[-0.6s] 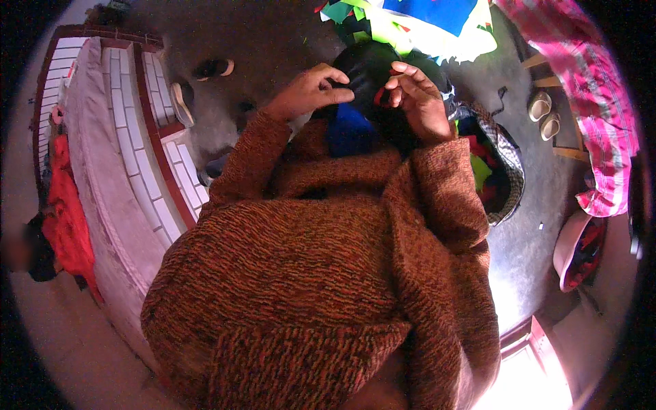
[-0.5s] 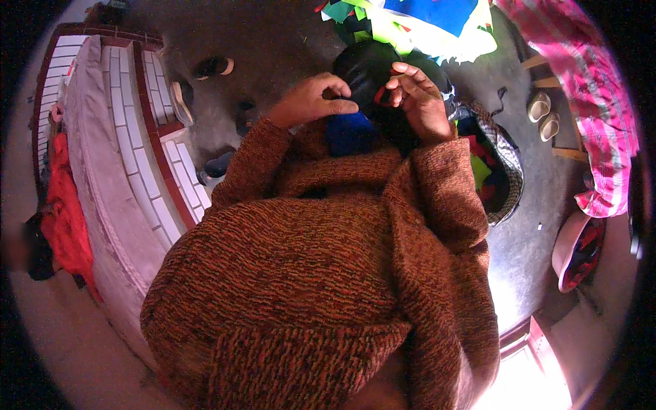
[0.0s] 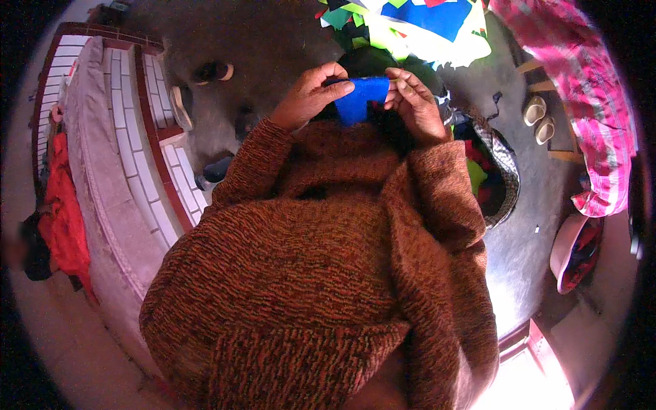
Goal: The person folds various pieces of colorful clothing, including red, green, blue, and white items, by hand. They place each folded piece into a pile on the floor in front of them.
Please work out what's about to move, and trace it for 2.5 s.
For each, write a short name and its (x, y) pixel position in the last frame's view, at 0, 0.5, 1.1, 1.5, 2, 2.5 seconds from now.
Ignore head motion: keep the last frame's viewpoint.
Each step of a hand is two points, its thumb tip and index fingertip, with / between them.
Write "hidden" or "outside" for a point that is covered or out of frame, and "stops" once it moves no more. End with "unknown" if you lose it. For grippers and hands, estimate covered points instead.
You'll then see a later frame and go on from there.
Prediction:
small blue fabric piece: (360, 98) (378, 92) (396, 84) (395, 81) (391, 77) (401, 49)
left hand: (352, 90)/(347, 88) (362, 88)/(356, 76) (373, 102)/(383, 78) (387, 107)/(382, 84) (382, 93)/(375, 81) (391, 8)/(398, 10)
right hand: (404, 80)/(387, 73) (398, 90)/(388, 76) (405, 89)/(397, 75) (392, 99)/(388, 76) (386, 98)/(383, 74) (402, 90)/(400, 65)

